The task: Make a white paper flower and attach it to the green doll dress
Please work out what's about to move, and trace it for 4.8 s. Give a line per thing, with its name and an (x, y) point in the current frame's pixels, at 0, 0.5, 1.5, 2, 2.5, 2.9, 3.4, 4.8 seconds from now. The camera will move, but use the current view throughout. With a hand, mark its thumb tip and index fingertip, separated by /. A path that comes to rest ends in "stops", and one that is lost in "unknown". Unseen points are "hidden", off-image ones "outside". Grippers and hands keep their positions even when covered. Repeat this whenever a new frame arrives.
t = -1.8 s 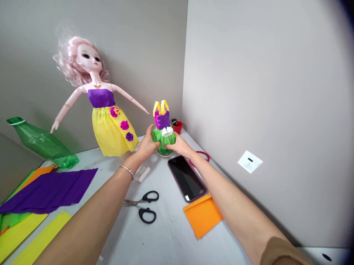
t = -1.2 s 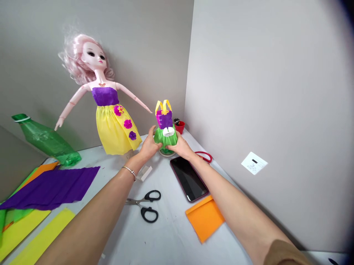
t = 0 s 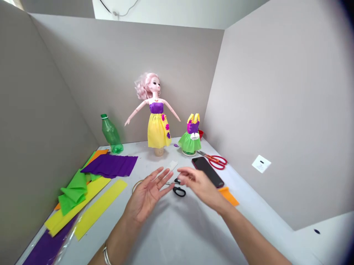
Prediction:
small white paper sheet: (172, 165) (172, 165) (172, 165) (172, 165) (169, 167) (168, 194) (167, 192) (195, 192)
left hand: (156, 172)/(164, 167) (161, 193)/(166, 183) (167, 199)/(169, 197) (151, 188)/(154, 195) (149, 184)/(152, 189) (166, 196)/(165, 200) (164, 193)/(162, 201) (134, 200)/(136, 198)
right hand: (181, 177)/(177, 173) (162, 205)/(163, 213) (164, 195)/(162, 190) (173, 185)/(168, 183) (173, 172)/(169, 170) (178, 204)/(172, 208) (177, 199)/(172, 201) (185, 189)/(181, 192)

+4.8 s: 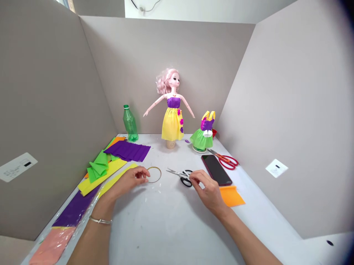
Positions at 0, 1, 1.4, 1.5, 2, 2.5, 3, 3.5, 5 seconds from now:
left hand: (147, 180)/(148, 180) (167, 189)/(166, 176) (166, 170)/(166, 163) (168, 170)/(169, 164) (162, 181)/(162, 171) (151, 201)/(150, 200) (161, 190)/(163, 190) (165, 191)/(165, 189) (161, 185)/(162, 189)

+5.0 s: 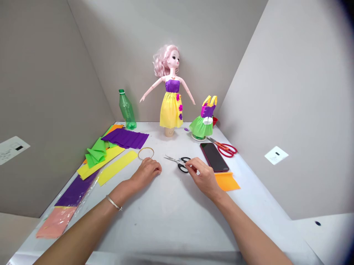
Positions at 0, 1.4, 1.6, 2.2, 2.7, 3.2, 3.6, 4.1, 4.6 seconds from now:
small white paper sheet: (197, 172) (196, 172) (197, 170) (165, 187) (167, 181) stops
right hand: (189, 166)/(186, 168) (187, 166)/(185, 167) (188, 166)/(185, 168) (174, 185)/(170, 188) (172, 188)/(170, 190) stops

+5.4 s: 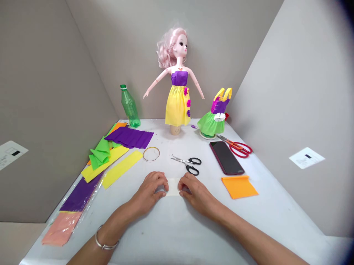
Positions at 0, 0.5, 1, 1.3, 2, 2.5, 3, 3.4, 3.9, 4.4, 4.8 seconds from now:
right hand: (185, 191)/(182, 191) (185, 196)/(181, 200) (185, 195)/(180, 200) (181, 194)/(178, 196) (181, 190)/(178, 194) (182, 191)/(181, 196) (184, 193)/(184, 199) (184, 194)/(184, 199) (177, 189)/(180, 194) (184, 191)/(183, 191) (186, 190)/(180, 192)

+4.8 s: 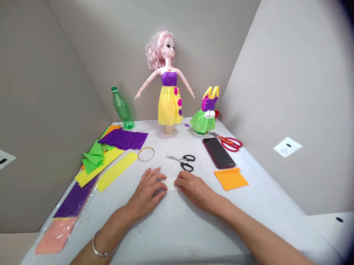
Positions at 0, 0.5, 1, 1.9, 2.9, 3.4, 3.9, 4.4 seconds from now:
left hand: (162, 190)/(166, 192) (161, 187)/(164, 191) (162, 187)/(164, 192) (162, 188)/(163, 193) (160, 192)/(171, 193) (151, 188)/(161, 195) (162, 189)/(169, 185) (162, 188)/(169, 183)
right hand: (181, 186)/(176, 188) (179, 187)/(176, 191) (178, 188)/(178, 193) (178, 189)/(175, 192) (179, 192)/(177, 194) (185, 191)/(186, 196) (179, 190)/(180, 193) (175, 189)/(176, 191)

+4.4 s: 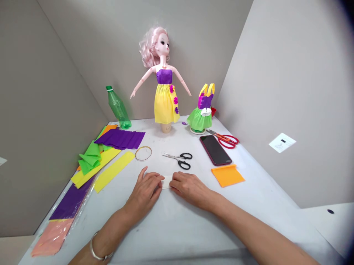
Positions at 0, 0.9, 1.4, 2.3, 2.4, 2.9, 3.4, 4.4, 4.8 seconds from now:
left hand: (159, 187)/(166, 181) (161, 185)/(164, 190) (164, 188)/(166, 187) (160, 186)/(162, 190) (160, 186)/(163, 189) (158, 187)/(162, 190) (156, 189)/(161, 193) (157, 192)/(166, 192) (157, 191)/(164, 195)
right hand: (173, 187)/(174, 189) (173, 188)/(172, 190) (174, 187)/(172, 190) (176, 187)/(173, 189) (176, 187)/(173, 189) (176, 188)/(175, 192) (175, 190)/(176, 194) (181, 190)/(181, 195) (180, 188)/(178, 193)

